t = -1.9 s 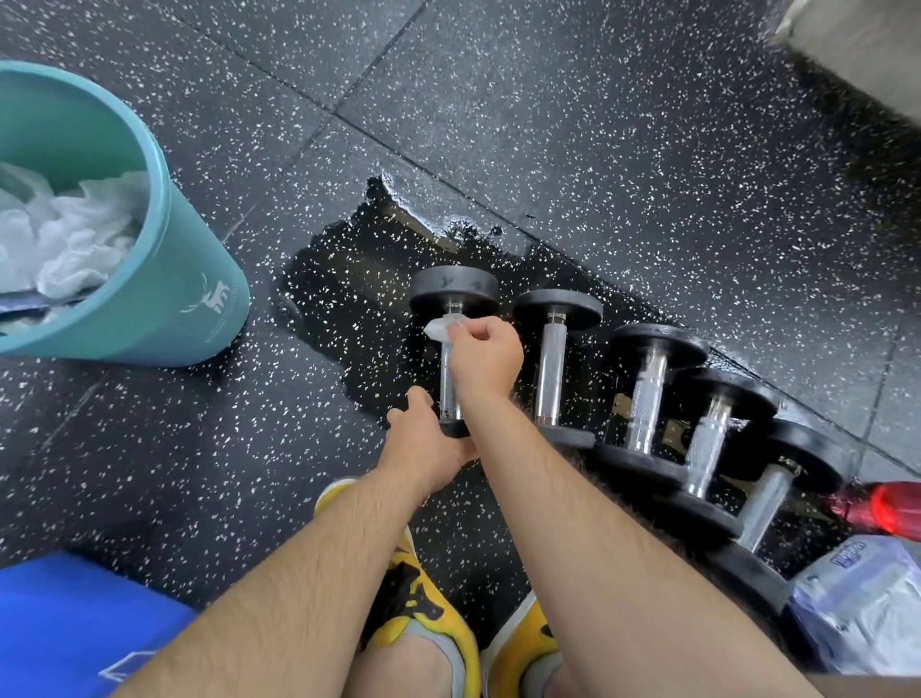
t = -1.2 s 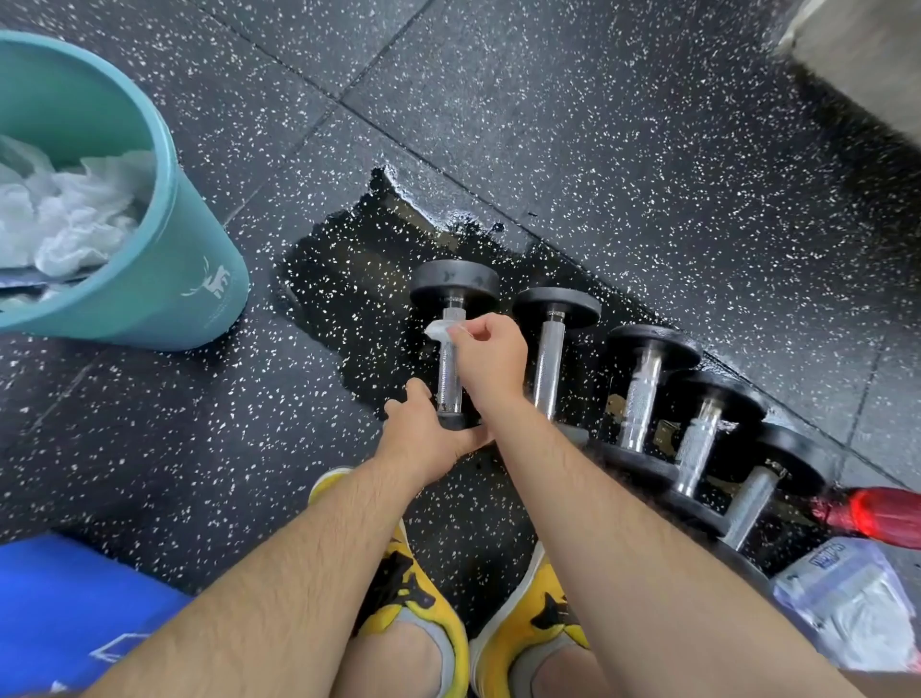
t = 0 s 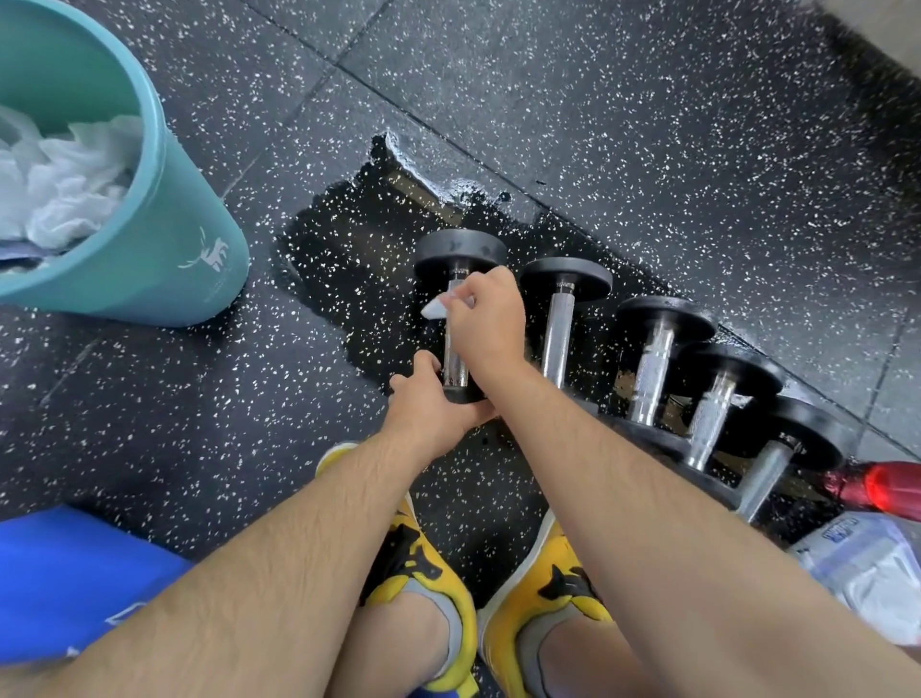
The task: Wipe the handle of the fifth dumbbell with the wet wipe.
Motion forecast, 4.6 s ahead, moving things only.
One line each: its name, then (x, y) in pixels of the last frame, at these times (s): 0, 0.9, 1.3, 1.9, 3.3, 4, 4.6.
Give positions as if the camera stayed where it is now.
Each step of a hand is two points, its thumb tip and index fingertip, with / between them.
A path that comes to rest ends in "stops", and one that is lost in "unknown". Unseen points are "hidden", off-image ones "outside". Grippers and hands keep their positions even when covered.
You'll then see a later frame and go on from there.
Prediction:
white wet wipe: (437, 307) (463, 310) (461, 311) (451, 326) (441, 327) (460, 339) (466, 332)
right hand: (449, 294)/(457, 308) (477, 306)/(475, 315) (480, 311)/(471, 311) (473, 319)/(470, 322) (458, 319)/(466, 327) (471, 337)/(473, 342) (461, 323)/(472, 334)

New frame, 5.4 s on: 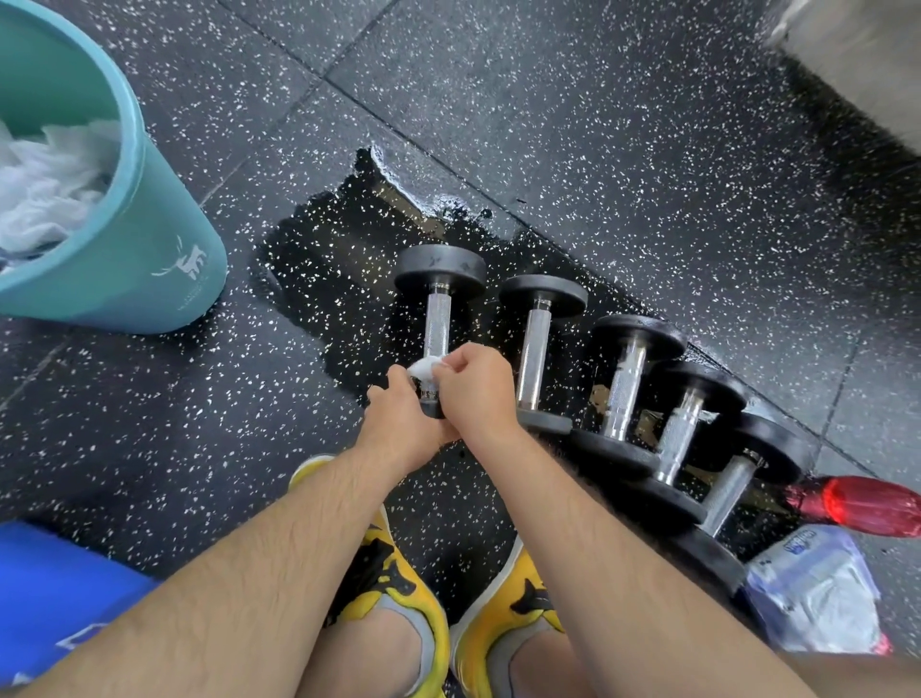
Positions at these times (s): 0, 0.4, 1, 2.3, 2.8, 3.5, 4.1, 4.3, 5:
white wet wipe: (424, 370) (418, 365) hidden (441, 367) (451, 366) (447, 376) (444, 384) (443, 388) (423, 391)
left hand: (463, 425)/(412, 386) (465, 425)/(413, 382) (458, 423)/(392, 353) (486, 419)/(402, 357) (485, 419)/(404, 359) (480, 423)/(399, 359) (486, 420)/(403, 362) stops
right hand: (445, 365)/(440, 372) (433, 353)/(431, 362) (423, 357)/(421, 362) (450, 368)/(452, 363) (460, 366)/(457, 356) (426, 376)/(415, 379) (465, 376)/(466, 368) (463, 376)/(451, 371) (412, 359)/(446, 366)

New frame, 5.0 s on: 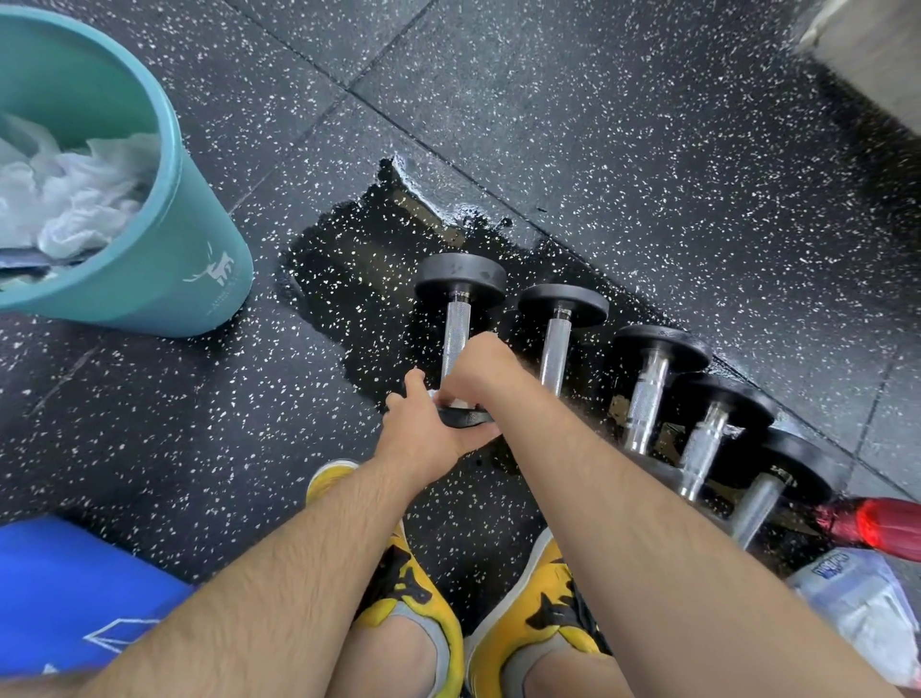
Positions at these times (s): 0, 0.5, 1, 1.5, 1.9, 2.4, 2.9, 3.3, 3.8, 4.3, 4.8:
white wet wipe: (440, 399) (449, 381) (456, 377) (462, 374) (463, 373) (443, 335) (436, 342) (444, 315) (445, 320) (452, 324) (452, 316)
left hand: (498, 429)/(425, 374) (503, 428)/(423, 372) (504, 425)/(418, 374) (469, 448)/(407, 377) (465, 450)/(420, 404) (484, 434)/(421, 405) (462, 432)/(412, 378) (467, 436)/(419, 383) (480, 439)/(421, 385) (476, 438)/(424, 388) (483, 434)/(424, 388)
right hand: (431, 367)/(464, 374) (466, 373)/(478, 364) (435, 341)/(464, 357) (434, 334)/(454, 354) (431, 334)/(437, 352) (461, 352)/(457, 370) (468, 340)/(461, 342) (470, 301)/(467, 306) (457, 305)/(451, 314) (465, 310)/(455, 326) (448, 327)/(434, 322)

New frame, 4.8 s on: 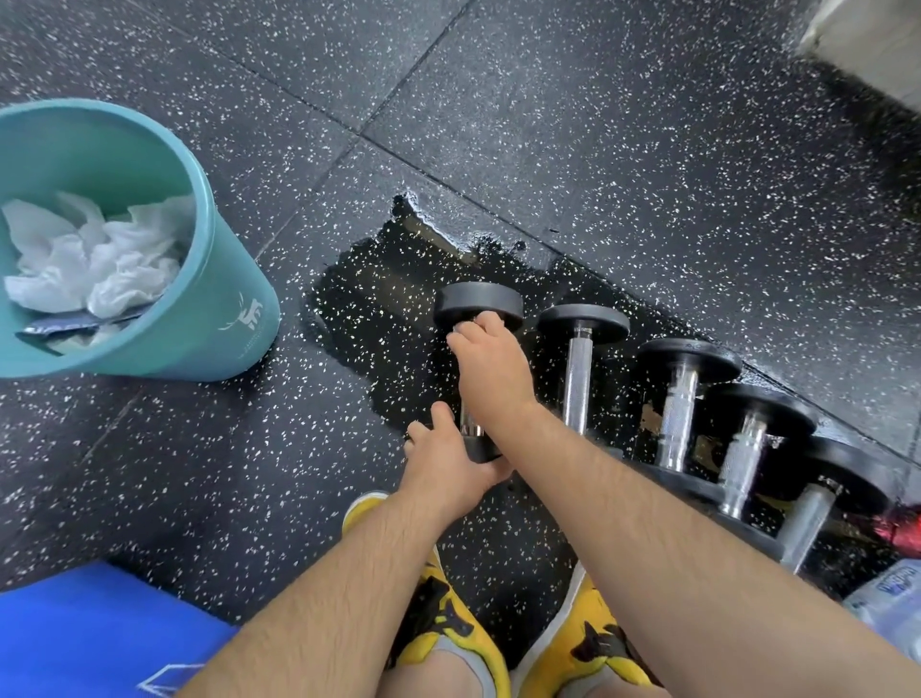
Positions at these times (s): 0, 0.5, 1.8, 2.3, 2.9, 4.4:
white wet wipe: (473, 345) (473, 337) (483, 351) (480, 355) (479, 372) (473, 362)
right hand: (471, 355)/(456, 351) (475, 382)/(454, 369) (496, 337)/(489, 343) (494, 347)/(489, 351) (491, 365)/(489, 368) (484, 363)/(474, 355)

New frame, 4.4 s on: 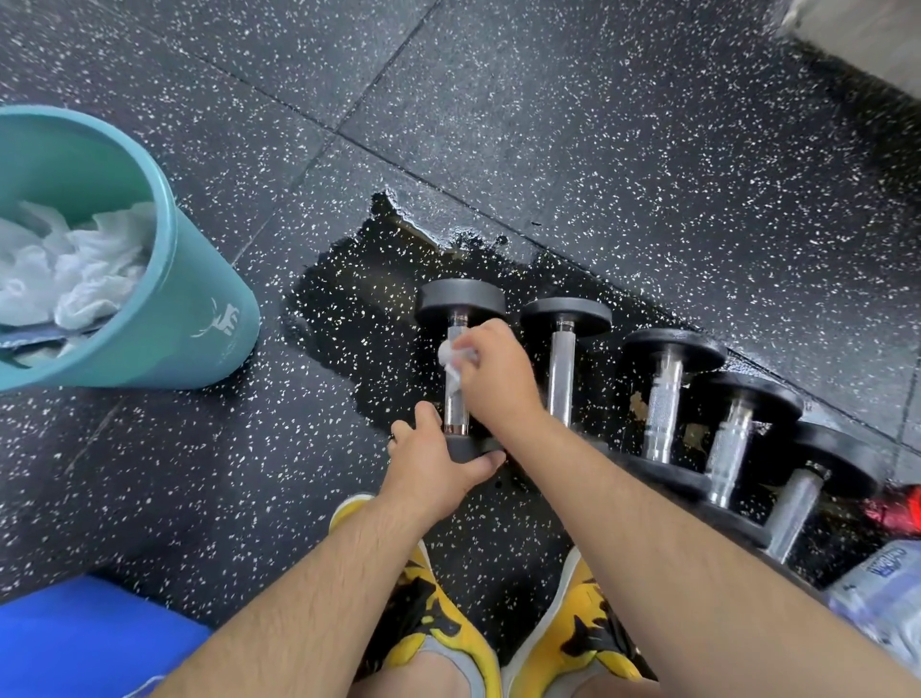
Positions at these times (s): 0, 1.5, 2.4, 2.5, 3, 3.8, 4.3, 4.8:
white wet wipe: (455, 358) (468, 373) (442, 397) (447, 379) (463, 389) (443, 377) (442, 409) (459, 419)
left hand: (504, 456)/(443, 428) (504, 454)/(443, 429) (503, 456)/(440, 421) (507, 457)/(442, 427) (506, 454)/(441, 424) (505, 459)/(437, 416) (503, 457)/(434, 409) (504, 456)/(428, 401)
right hand: (465, 359)/(455, 351) (475, 385)/(464, 344) (456, 400)/(436, 397) (459, 383)/(446, 379) (473, 390)/(468, 383) (454, 379)/(441, 370) (457, 411)/(437, 408) (497, 402)/(467, 413)

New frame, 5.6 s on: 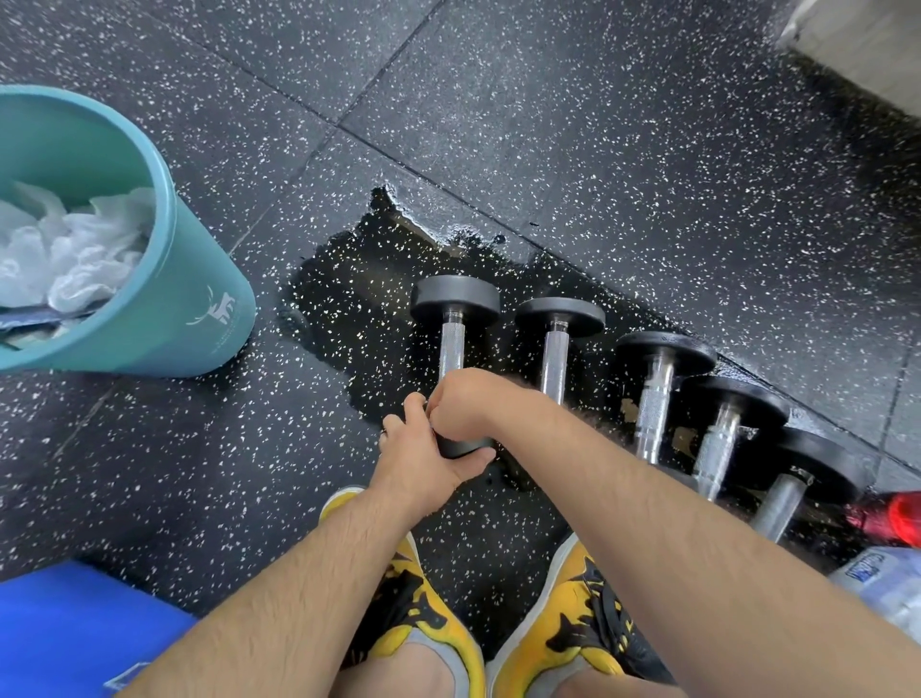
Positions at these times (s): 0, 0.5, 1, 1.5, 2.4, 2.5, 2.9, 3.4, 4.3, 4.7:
white wet wipe: (453, 418) (453, 419) (451, 422) (448, 425) (442, 397) (442, 394) (439, 383) (472, 365) (441, 370) (425, 402)
left hand: (493, 457)/(428, 404) (496, 453)/(425, 398) (495, 457)/(434, 406) (494, 453)/(422, 399) (449, 464)/(425, 434) (452, 465)/(427, 435) (453, 453)/(452, 421) (483, 437)/(446, 417) (497, 437)/(421, 411) (500, 441)/(417, 413)
right hand: (440, 416)/(437, 434) (480, 416)/(467, 420) (444, 416)/(453, 434) (468, 414)/(479, 431) (443, 370)/(470, 382) (447, 372)/(461, 389) (444, 364)/(451, 373) (485, 374)/(479, 345) (456, 359)/(459, 370) (452, 407)/(439, 412)

